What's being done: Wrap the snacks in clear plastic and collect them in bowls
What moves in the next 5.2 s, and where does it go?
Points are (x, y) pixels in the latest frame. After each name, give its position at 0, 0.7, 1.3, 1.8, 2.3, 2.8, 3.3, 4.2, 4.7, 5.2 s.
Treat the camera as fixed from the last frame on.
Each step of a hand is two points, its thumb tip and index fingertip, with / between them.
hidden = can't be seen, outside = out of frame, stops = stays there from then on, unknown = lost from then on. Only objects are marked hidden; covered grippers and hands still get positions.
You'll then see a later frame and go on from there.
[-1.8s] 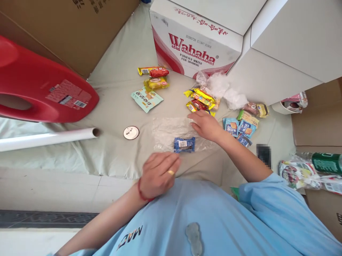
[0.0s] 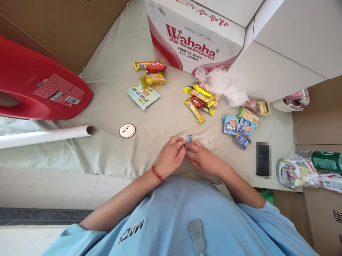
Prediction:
dark blue snack packet: (185, 142) (180, 140) (182, 138) (206, 148) (225, 140) (244, 131) (263, 123) stops
clear plastic wrap sheet: (192, 141) (180, 139) (182, 135) (205, 148) (225, 139) (244, 131) (263, 123) stops
clear plastic wrap sheet: hidden hidden hidden hidden hidden hidden (235, 94) (186, 134) (188, 137) (186, 132)
left hand: (184, 148)/(190, 144) (184, 157)/(189, 154) (165, 153)/(169, 151) (191, 152)/(190, 149) (183, 151)/(180, 151) (170, 146)/(172, 146) (169, 148)/(173, 148) (181, 136)/(179, 139) (183, 144)/(181, 131) (170, 129)/(168, 132)
right hand: (189, 157)/(182, 157) (183, 140)/(183, 139) (183, 143)/(181, 139) (215, 142)/(210, 139) unknown

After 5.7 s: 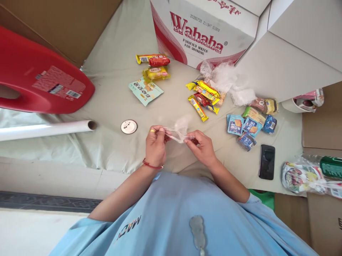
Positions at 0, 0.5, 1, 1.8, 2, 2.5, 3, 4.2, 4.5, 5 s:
clear plastic wrap sheet: (181, 129) (178, 138) (179, 139) (182, 139) (181, 140) (178, 145) (185, 142) (192, 144) (194, 147) (181, 144)
left hand: (165, 127)/(164, 131) (155, 124)/(152, 127) (156, 135)/(158, 127) (167, 134)/(163, 126) (165, 133)/(162, 126) (170, 128)/(160, 135) (174, 133)/(160, 136) (176, 134)/(175, 124) (175, 143)/(171, 125) (161, 135)/(164, 128)
right hand: (184, 141)/(184, 141) (196, 155)/(193, 156) (185, 136)/(188, 126) (209, 134)/(209, 137) (210, 134)/(212, 137) (226, 122)/(220, 126) (204, 135)/(205, 138) (215, 142)/(216, 144) (224, 142)/(224, 141) (162, 164)/(156, 157)

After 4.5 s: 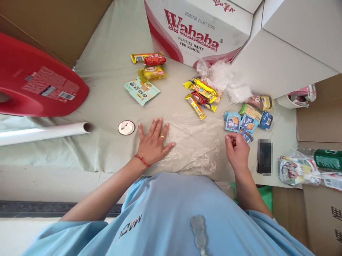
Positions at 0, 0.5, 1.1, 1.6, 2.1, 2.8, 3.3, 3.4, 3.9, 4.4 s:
clear plastic wrap sheet: (193, 144) (181, 141) (181, 141) (181, 141) (181, 141) (181, 141) (181, 141) (181, 141) (181, 141) (174, 136)
bunch of yellow snack bars: (201, 93) (201, 93) (200, 91) (203, 84) (224, 88) (183, 137) (175, 137) (177, 136) (183, 138) (183, 138)
left hand: (174, 142)/(170, 124) (160, 134)/(162, 127) (175, 141)/(173, 126) (175, 141)/(174, 125) (179, 144)/(178, 129) (171, 138)/(172, 123) (162, 137)/(166, 126) (162, 137)/(165, 126) (152, 155)/(163, 144) (152, 133)/(154, 132)
right hand: (223, 138)/(222, 138) (162, 164)/(156, 156) (195, 108)/(197, 106) (206, 91)/(208, 85) (216, 101)/(219, 93) (191, 143)/(186, 131) (183, 141)/(177, 133) (184, 140)/(179, 132) (189, 161)/(187, 149) (203, 147)/(202, 150)

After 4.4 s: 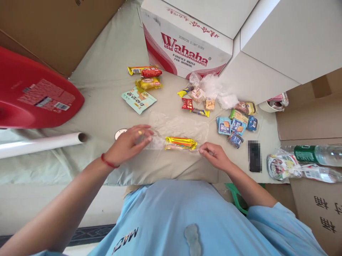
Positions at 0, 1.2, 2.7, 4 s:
clear plastic wrap sheet: (177, 139) (169, 134) (186, 141) (175, 134)
bunch of yellow snack bars: (181, 143) (177, 142) (183, 142) (177, 134)
left hand: (151, 139)/(152, 138) (177, 146)/(181, 142) (182, 154)/(187, 143) (166, 139)/(166, 136)
right hand: (200, 150)/(199, 153) (184, 144)/(180, 144) (198, 142)/(198, 136) (175, 147)/(174, 133)

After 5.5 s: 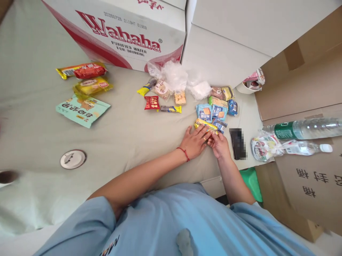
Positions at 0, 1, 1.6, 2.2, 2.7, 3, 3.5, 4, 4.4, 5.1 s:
clear plastic wrap sheet: (206, 127) (195, 134) stops
bunch of yellow snack bars: (206, 127) (195, 134) stops
clear plastic wrap sheet: hidden (197, 89) (154, 142) (148, 139) (146, 145) (141, 141) (148, 145) (154, 141) (166, 133) (150, 136)
crumpled clear plastic piece: hidden hidden hidden hidden (162, 147) (183, 115) (193, 92) stops
left hand: (205, 144)/(212, 132) (127, 176)/(121, 192) (149, 148)/(149, 149) (147, 151)/(146, 153) (140, 147)/(139, 151) (136, 147)/(136, 151) (138, 150)/(138, 155) (144, 147)/(141, 142) (126, 151)/(124, 152) (128, 142)/(125, 147)
right hand: (211, 131)/(213, 133) (206, 90)/(204, 90) (157, 149)/(163, 147) (164, 136)/(165, 128) (162, 141)/(160, 142) (187, 115)/(188, 113) (154, 145)/(157, 142) (160, 139)/(166, 140) (172, 134)/(175, 134) (172, 147)/(176, 148)

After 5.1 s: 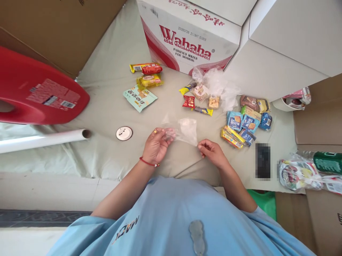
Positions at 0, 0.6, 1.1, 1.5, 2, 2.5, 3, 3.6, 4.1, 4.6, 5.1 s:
clear plastic wrap sheet: (183, 130) (180, 124) (182, 130) (182, 130) (180, 132) (183, 132) (186, 139) (185, 146) stops
pink and white snack packet: (201, 92) (201, 92) (201, 92) (201, 92) (201, 92) (201, 92) (201, 92) (201, 92) (201, 92) (184, 90) (159, 69)
left hand: (168, 130)/(163, 134) (158, 126)/(153, 132) (163, 126)/(157, 131) (173, 138)/(170, 138) (156, 126)/(150, 128) (166, 126)/(158, 126) (165, 138)/(157, 141) (164, 149)/(171, 141) (169, 152)/(165, 156) (172, 150)/(177, 138) (173, 149)/(177, 138)
right hand: (199, 145)/(200, 147) (208, 130)/(208, 132) (189, 144)/(190, 137) (181, 142)/(181, 143) (208, 135)/(208, 137) (207, 135)/(205, 138) (208, 136)/(208, 139) (218, 146)/(218, 144) (189, 101)/(188, 98) (184, 84)/(188, 88) (160, 62)/(159, 63)

